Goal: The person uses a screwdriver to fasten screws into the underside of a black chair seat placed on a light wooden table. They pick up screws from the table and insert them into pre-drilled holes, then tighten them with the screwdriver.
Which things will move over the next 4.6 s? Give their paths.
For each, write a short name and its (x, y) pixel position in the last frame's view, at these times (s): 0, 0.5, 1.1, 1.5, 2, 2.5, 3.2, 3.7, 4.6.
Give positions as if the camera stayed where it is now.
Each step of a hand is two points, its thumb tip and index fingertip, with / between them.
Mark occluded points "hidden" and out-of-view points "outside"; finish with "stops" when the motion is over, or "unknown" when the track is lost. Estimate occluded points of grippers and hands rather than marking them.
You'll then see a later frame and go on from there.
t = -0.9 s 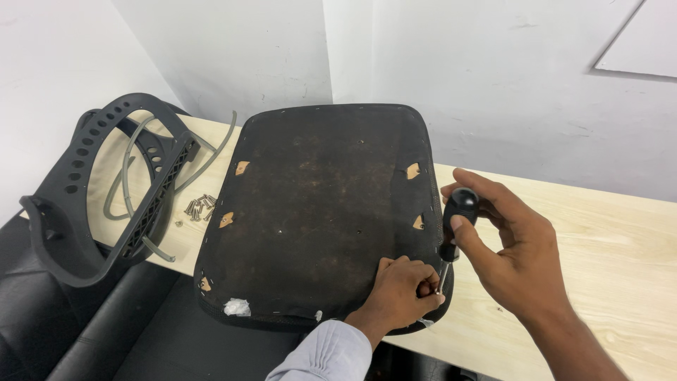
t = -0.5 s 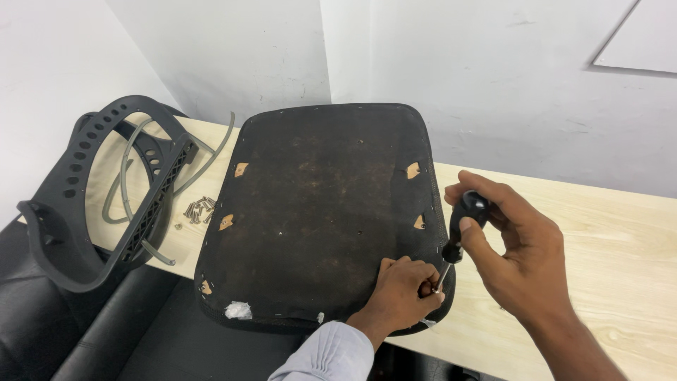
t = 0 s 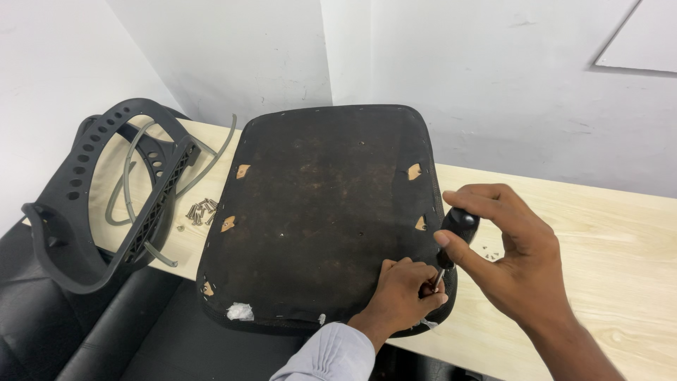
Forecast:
black-handled screwdriver: (452, 241) (452, 242) (453, 235) (473, 238) (465, 238) (452, 230) (443, 227) (439, 224) (432, 227)
left hand: (446, 301)/(435, 300) (445, 298)/(442, 295) (447, 302)/(440, 294) (447, 303)/(443, 296) (445, 303)/(437, 302) (443, 305)/(432, 306) (434, 308)/(424, 301) (429, 308)/(423, 299) (439, 307)/(410, 306)
right hand: (442, 239)/(449, 197) (440, 240)/(446, 197) (443, 228)/(444, 192) (467, 230)/(471, 193) (451, 234)/(462, 189) (440, 236)/(448, 191) (419, 229)/(432, 196) (420, 226)/(429, 196) (412, 226)/(429, 188)

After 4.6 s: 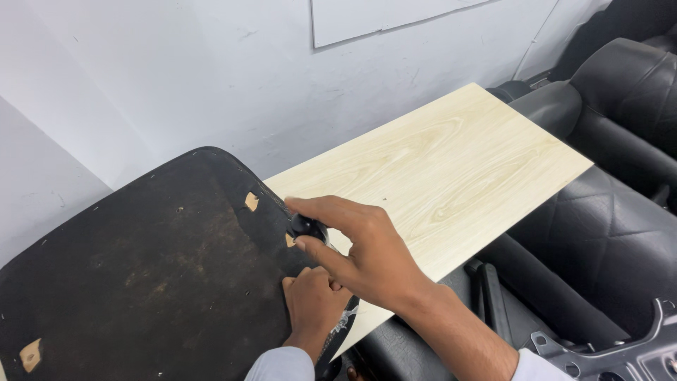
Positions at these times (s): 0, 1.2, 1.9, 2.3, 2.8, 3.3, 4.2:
black-handled screwdriver: (313, 233) (317, 234) (317, 245) (325, 241) (330, 240) (329, 242) (324, 245)
left hand: (355, 278)/(338, 298) (351, 287)/(339, 296) (358, 284)/(346, 286) (355, 290)/(346, 287) (353, 286)/(341, 292) (352, 289)/(345, 287) (355, 283)/(340, 297)
right hand: (299, 245)/(287, 205) (305, 251)/(295, 214) (305, 264)/(293, 221) (311, 259)/(302, 222) (324, 252)/(305, 213) (315, 258)/(309, 216) (312, 260)/(301, 226)

